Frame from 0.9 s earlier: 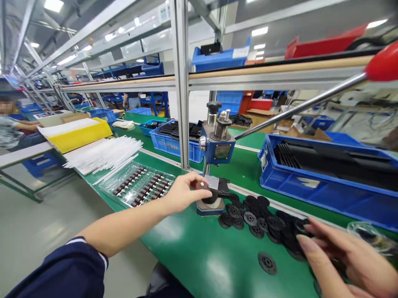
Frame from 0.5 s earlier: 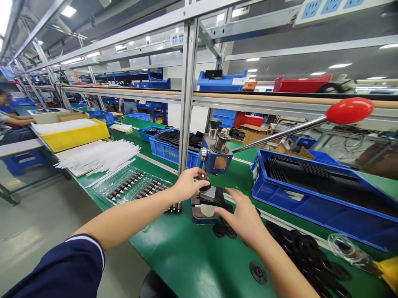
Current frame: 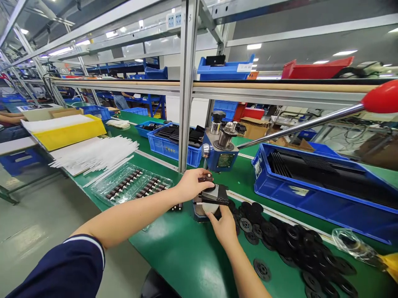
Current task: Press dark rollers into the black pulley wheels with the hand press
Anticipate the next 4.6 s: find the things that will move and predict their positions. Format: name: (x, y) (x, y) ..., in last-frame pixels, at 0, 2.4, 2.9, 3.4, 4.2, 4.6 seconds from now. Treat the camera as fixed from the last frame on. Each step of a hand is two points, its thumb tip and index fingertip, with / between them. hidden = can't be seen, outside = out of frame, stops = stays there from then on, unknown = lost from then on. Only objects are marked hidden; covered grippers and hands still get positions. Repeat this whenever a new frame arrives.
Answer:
steel press lever with red knob: (317, 121) hidden hidden hidden (270, 196) (262, 195)

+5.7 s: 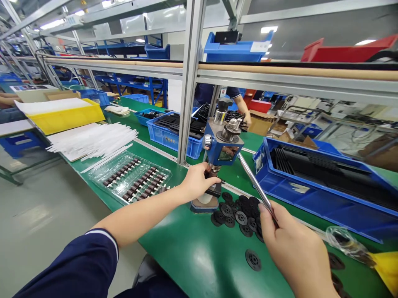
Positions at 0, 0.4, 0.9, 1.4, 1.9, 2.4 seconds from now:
black pulley wheel assembly with roller: (210, 174) (212, 173) (210, 200) (219, 251) (221, 259) (224, 259)
steel press lever with red knob: (260, 191) (262, 194) (292, 167) (352, 115) stops
left hand: (221, 179)/(210, 177) (221, 179)/(213, 176) (218, 197)/(215, 193) (220, 242)/(221, 250) (222, 247)/(226, 257) (223, 251)/(227, 244)
right hand: (264, 209)/(267, 207) (263, 207)/(273, 217) unknown

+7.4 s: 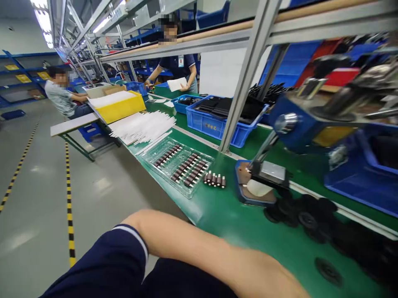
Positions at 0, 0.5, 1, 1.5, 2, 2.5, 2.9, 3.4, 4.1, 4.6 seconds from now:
dark roller with white shaft: (208, 179) (208, 179) (208, 179) (211, 178) (209, 175) (207, 172) (206, 172) (204, 168) (277, 240) (274, 235)
black pulley disc: (328, 272) (328, 272) (328, 272) (328, 272) (328, 272) (328, 272) (341, 286) (304, 257) (299, 244) (288, 235)

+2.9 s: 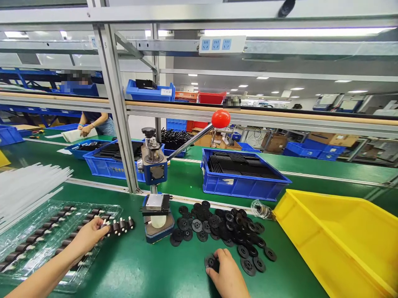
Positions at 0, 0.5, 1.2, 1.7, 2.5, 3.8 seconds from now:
dark roller with white shaft: (104, 225) (97, 222) (172, 260) (169, 257) (164, 250) (163, 252)
black pulley disc: (212, 263) (189, 259) (182, 250) (176, 248) (167, 244) (165, 247)
black pulley wheel with bearing: hidden hidden hidden (208, 219) (210, 220) (184, 246)
left hand: (111, 226)/(105, 228) (109, 222)/(107, 219) (176, 265)/(175, 262) (170, 260)/(172, 257) (168, 252)/(165, 248) (168, 253)/(166, 248)
right hand: (214, 270)/(214, 260) (189, 266)/(187, 258) (181, 250)/(178, 251) (178, 256)/(174, 243) (212, 224)/(217, 216) (185, 245)/(185, 241)

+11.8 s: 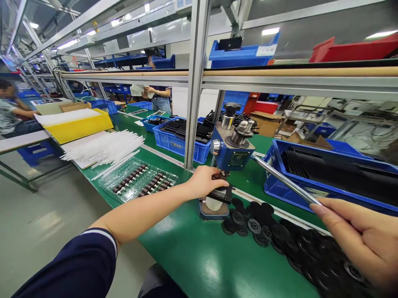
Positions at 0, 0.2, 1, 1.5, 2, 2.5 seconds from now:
steel press lever with red knob: hidden (308, 190) (292, 198) (285, 198) (282, 198) (275, 194)

